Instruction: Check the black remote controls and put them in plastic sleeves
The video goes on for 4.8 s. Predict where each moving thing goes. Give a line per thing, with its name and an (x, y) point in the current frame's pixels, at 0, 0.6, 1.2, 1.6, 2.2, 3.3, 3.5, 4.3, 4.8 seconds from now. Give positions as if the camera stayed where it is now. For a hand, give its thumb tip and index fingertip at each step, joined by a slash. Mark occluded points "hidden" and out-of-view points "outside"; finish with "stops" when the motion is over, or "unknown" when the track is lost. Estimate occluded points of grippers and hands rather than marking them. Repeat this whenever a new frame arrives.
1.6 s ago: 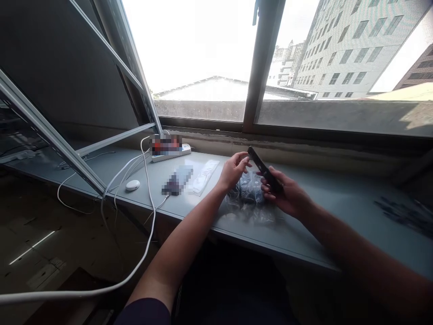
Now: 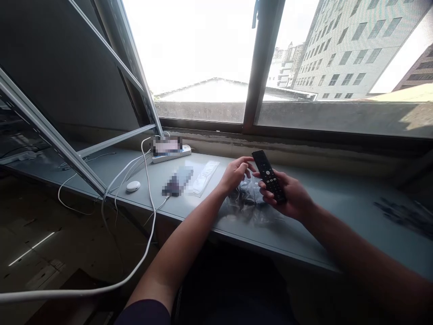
black remote control: (269, 177) (268, 178) (270, 180) (274, 178) (270, 179) (262, 184) (264, 181) (270, 176) (266, 181)
left hand: (247, 166)/(255, 161) (246, 165)/(254, 163) (246, 165)/(253, 162) (245, 165)/(254, 162) (245, 165)/(253, 163) (246, 155)/(253, 163) stops
right hand: (270, 171)/(258, 172) (271, 170)/(261, 172) (270, 170)/(261, 171) (272, 170)/(262, 173) (271, 170)/(262, 172) (257, 188)/(262, 179) (257, 185)/(261, 175) (270, 172)/(261, 169) (270, 172)/(261, 173)

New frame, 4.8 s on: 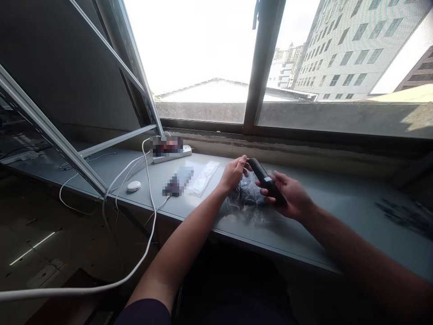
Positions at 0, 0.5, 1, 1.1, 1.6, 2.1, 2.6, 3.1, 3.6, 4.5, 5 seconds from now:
black remote control: (267, 181) (267, 178) (264, 180) (263, 178) (272, 171) (271, 173) (270, 175) (267, 178) (271, 176) (271, 181) (272, 182)
right hand: (271, 173)/(262, 173) (269, 171)/(259, 172) (266, 182)/(263, 173) (265, 180)/(263, 173) (265, 178)/(269, 169) (271, 168)/(266, 171) (273, 167)/(264, 170) (270, 169)/(266, 172) (273, 168)/(263, 171) (268, 171)/(263, 172) (272, 169)/(259, 172)

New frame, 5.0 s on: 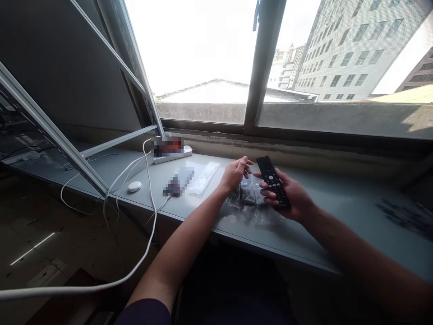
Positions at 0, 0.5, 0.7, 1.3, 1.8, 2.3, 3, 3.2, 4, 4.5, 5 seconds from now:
black remote control: (273, 182) (267, 185) (269, 184) (270, 185) (267, 177) (267, 174) (265, 179) (265, 179) (268, 178) (268, 181) (275, 175)
left hand: (246, 157)/(253, 166) (246, 156)/(252, 165) (246, 156)/(252, 166) (246, 157)/(253, 165) (246, 157)/(253, 164) (246, 157)/(252, 164) (246, 157)/(252, 165) (246, 157)/(252, 165) (246, 157)/(253, 165) (246, 157)/(252, 165) (243, 163)/(244, 170)
right hand: (273, 170)/(259, 172) (268, 172)/(259, 174) (270, 171)/(258, 174) (266, 175)/(261, 173) (262, 178)/(263, 174) (261, 181)/(263, 171) (261, 182)/(261, 175) (261, 182)/(261, 175) (260, 183)/(259, 175) (261, 183)/(259, 176) (272, 175)/(276, 159)

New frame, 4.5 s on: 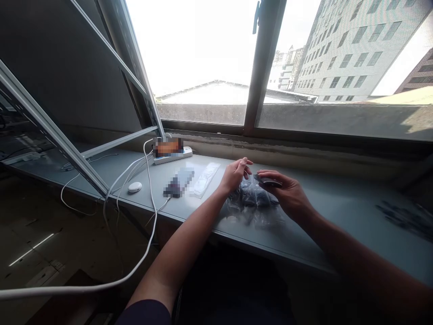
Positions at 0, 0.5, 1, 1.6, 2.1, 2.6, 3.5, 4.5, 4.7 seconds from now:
black remote control: hidden (273, 177) (286, 191) (285, 188) (282, 183) stops
left hand: (246, 158)/(253, 166) (243, 164)/(244, 171) (240, 169)/(238, 170) (240, 170)/(238, 173) (240, 170)/(239, 173) (241, 170)/(239, 173) (240, 170)/(239, 172) (249, 168)/(250, 171) (251, 164)/(252, 166)
right hand: (261, 184)/(259, 177) (272, 177)/(276, 160) (286, 183)/(288, 175) (281, 182)/(285, 177) (268, 187)/(266, 181) (272, 186)/(268, 180) (270, 187)/(265, 183) (279, 173)/(277, 167) (271, 178)/(268, 171)

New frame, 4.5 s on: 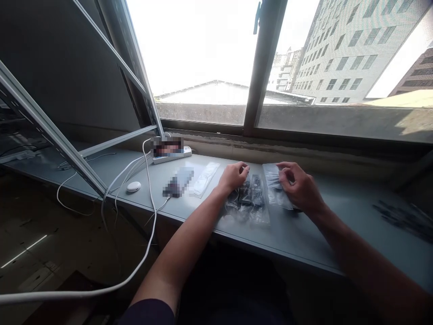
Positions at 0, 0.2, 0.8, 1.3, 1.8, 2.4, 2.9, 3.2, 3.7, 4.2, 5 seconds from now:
black remote control: (278, 188) (268, 189) (260, 185) (259, 182) (259, 184) (257, 183) (258, 183) (258, 184) (258, 184) (260, 186) (261, 187)
clear plastic sleeve: (278, 191) (270, 193) (263, 191) (262, 187) (261, 188) (259, 186) stops
left hand: (248, 168)/(249, 171) (251, 164)/(251, 166) (250, 160)/(246, 166) (248, 158)/(250, 167) (249, 160)/(248, 167) (245, 155)/(249, 163) (248, 158)/(246, 170) (248, 158)/(245, 169) (247, 156)/(246, 168) (249, 159)/(247, 170) (251, 158)/(247, 171)
right hand: (279, 173)/(276, 167) (271, 177)/(268, 171) (264, 176)/(260, 176) (257, 187)/(258, 192) (255, 187)/(256, 196) (254, 187)/(257, 195) (255, 186)/(253, 196) (255, 186)/(253, 195) (256, 187)/(253, 189) (256, 187)/(254, 191) (255, 186)/(254, 195)

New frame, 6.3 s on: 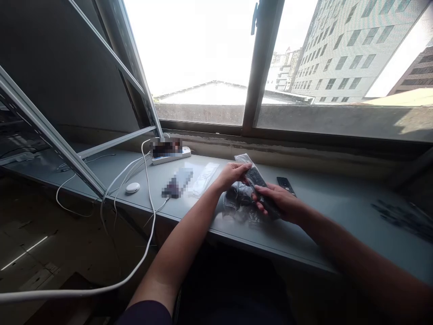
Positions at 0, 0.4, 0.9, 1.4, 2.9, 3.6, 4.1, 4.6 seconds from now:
black remote control: (262, 191) (263, 191) (263, 192) (263, 192) (265, 193) (268, 195) (277, 189) (275, 190)
clear plastic sleeve: (258, 183) (258, 183) (257, 183) (258, 183) (255, 178) (244, 166) (233, 159) (239, 158)
left hand: (254, 163)/(249, 175) (254, 163)/(250, 174) (254, 161)/(248, 175) (253, 161)/(248, 174) (253, 161)/(249, 175) (241, 153)/(238, 167) (230, 148)/(234, 157) (238, 150)/(245, 157)
right hand: (253, 186)/(256, 194) (253, 186)/(256, 193) (254, 183)/(256, 194) (254, 183)/(256, 195) (254, 185)/(255, 192) (256, 185)/(251, 188) (265, 176)/(258, 174) (262, 177)/(256, 171)

